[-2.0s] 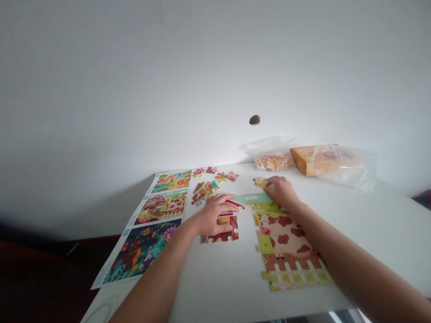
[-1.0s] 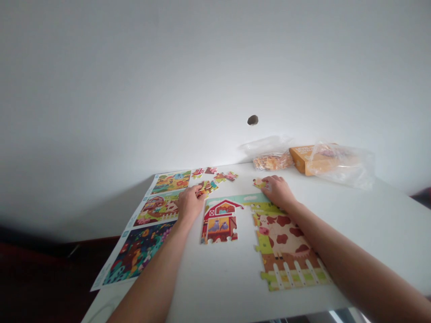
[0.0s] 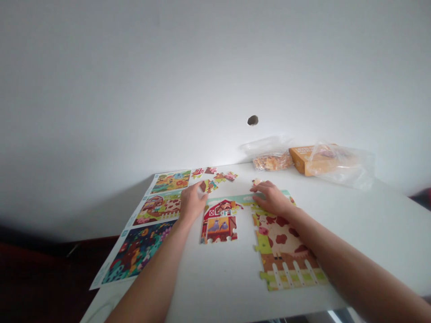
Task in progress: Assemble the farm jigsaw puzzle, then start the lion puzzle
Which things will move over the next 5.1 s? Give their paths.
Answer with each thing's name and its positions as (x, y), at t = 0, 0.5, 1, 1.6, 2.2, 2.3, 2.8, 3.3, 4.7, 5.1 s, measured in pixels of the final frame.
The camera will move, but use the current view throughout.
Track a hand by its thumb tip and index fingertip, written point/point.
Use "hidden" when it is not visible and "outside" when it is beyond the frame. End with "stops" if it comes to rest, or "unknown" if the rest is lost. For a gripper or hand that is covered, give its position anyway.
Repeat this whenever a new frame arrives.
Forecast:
puzzle piece with farmer's face and shirt: (228, 209) (228, 209) (228, 209) (228, 209) (228, 209) (228, 209) (228, 209) (232, 208) (238, 214) (238, 214)
green and brown puzzle piece: (205, 186) (206, 187) (210, 190) (211, 191) (218, 189) stops
left hand: (206, 193)/(205, 182) (209, 192)/(206, 183) (212, 194)/(211, 184) (205, 186)/(199, 177) (197, 182)/(194, 181) (207, 185)/(204, 184) (208, 195)/(209, 191) (231, 214)/(234, 208) (233, 225)/(239, 204) (232, 220)/(239, 205)
right hand: (255, 197)/(251, 192) (256, 196)/(251, 192) (256, 196)/(252, 192) (256, 196)/(252, 192) (256, 196)/(252, 192) (255, 195)/(251, 192) (255, 194)/(250, 192) (269, 186)/(264, 185) (264, 189)/(262, 188) (263, 189)/(262, 188)

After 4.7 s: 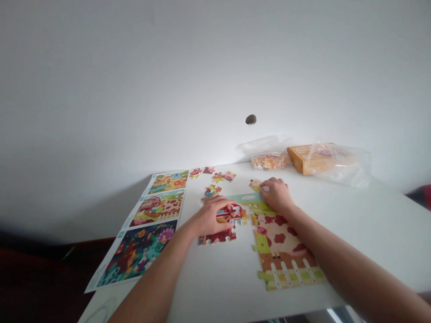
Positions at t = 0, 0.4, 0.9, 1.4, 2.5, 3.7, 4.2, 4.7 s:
puzzle piece with farmer's face and shirt: (236, 214) (237, 214) (238, 213) (243, 222) (245, 228) stops
left hand: (231, 225)/(237, 204) (230, 220)/(237, 205) (234, 221)/(239, 206) (237, 232)/(245, 212) (239, 240)/(245, 226) stops
right hand: (262, 189)/(261, 188) (262, 189)/(260, 188) (261, 189)/(260, 188) (261, 189)/(260, 188) (253, 219)/(242, 199) (252, 216)/(242, 200) (258, 218)/(247, 221) (255, 220)/(246, 219)

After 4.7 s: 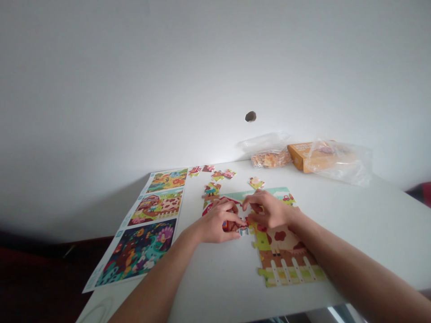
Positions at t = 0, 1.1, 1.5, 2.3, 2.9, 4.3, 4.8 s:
puzzle piece with teal trousers: (211, 191) (211, 191) (212, 191) (239, 211) (245, 231) (246, 247) (247, 247)
left hand: (240, 238)/(245, 227) (238, 226)/(234, 228) (215, 196)/(211, 187) (234, 206)/(235, 199) (240, 220)/(243, 221) (240, 241)/(242, 238) (241, 247)/(244, 235)
right hand: (255, 218)/(246, 217) (256, 216)/(247, 222) (256, 204)/(248, 205) (246, 203)/(245, 202) (251, 220)/(254, 223) (252, 236)/(257, 229) (254, 237)/(258, 230)

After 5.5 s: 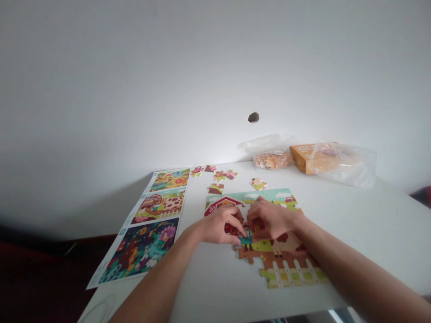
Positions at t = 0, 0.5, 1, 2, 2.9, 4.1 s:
puzzle piece with red barn window: (197, 170) (197, 170) (197, 170) (197, 170) (197, 170) (241, 184)
left hand: (243, 247)/(246, 238) (242, 247)/(246, 239) (243, 251)/(244, 242) (234, 209)/(235, 211) (196, 185)/(196, 179) (241, 190)/(238, 189)
right hand: (256, 240)/(259, 231) (254, 245)/(256, 233) (250, 244)/(251, 234) (261, 251)/(251, 252) (258, 193)/(252, 191) (247, 197)/(248, 200)

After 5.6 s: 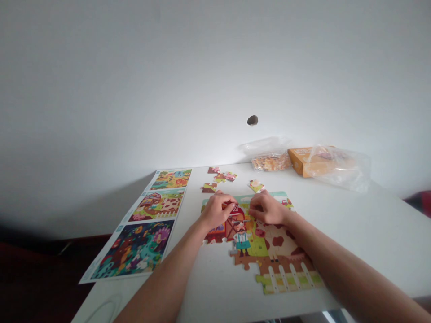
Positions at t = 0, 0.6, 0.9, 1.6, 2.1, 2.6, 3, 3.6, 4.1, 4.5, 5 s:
left hand: (234, 204)/(238, 206) (235, 208)/(236, 209) (235, 208)/(236, 208) (235, 210)/(237, 208) (234, 211)/(236, 209) (232, 209)/(234, 211) (232, 210)/(234, 212) (234, 213)/(233, 214) (233, 212)/(233, 215) (237, 213)/(236, 217) (238, 219)/(244, 215)
right hand: (251, 212)/(258, 217) (251, 213)/(259, 217) (251, 213)/(260, 217) (251, 210)/(248, 206) (250, 213)/(245, 212) (249, 214)/(245, 209) (251, 214)/(244, 212) (252, 223)/(241, 223) (259, 225)/(241, 219) (259, 225)/(245, 216) (262, 214)/(251, 204)

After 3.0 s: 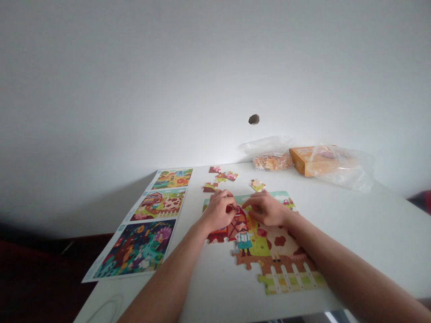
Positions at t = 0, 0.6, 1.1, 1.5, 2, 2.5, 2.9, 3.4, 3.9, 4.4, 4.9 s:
yellow-green puzzle piece with chicken: (257, 185) (257, 185) (257, 185) (257, 185) (257, 185) (257, 185) (257, 185) (256, 183) (239, 193) (223, 239) (220, 250)
left hand: (234, 209)/(235, 211) (235, 212)/(235, 213) (235, 212)/(235, 215) (238, 212)/(237, 216) (239, 218)/(245, 215) (243, 222)/(244, 215) (244, 225)/(245, 214) (239, 209)/(242, 204) (231, 193)/(232, 185) (227, 189)/(232, 192) (228, 190)/(232, 193)
right hand: (253, 213)/(245, 212) (253, 223)/(243, 222) (261, 224)/(242, 218) (260, 225)/(247, 215) (263, 214)/(252, 204) (256, 194)/(253, 185) (257, 193)/(254, 186) (254, 185)/(261, 175) (242, 189)/(245, 188) (228, 232)/(226, 229) (231, 239)/(215, 245)

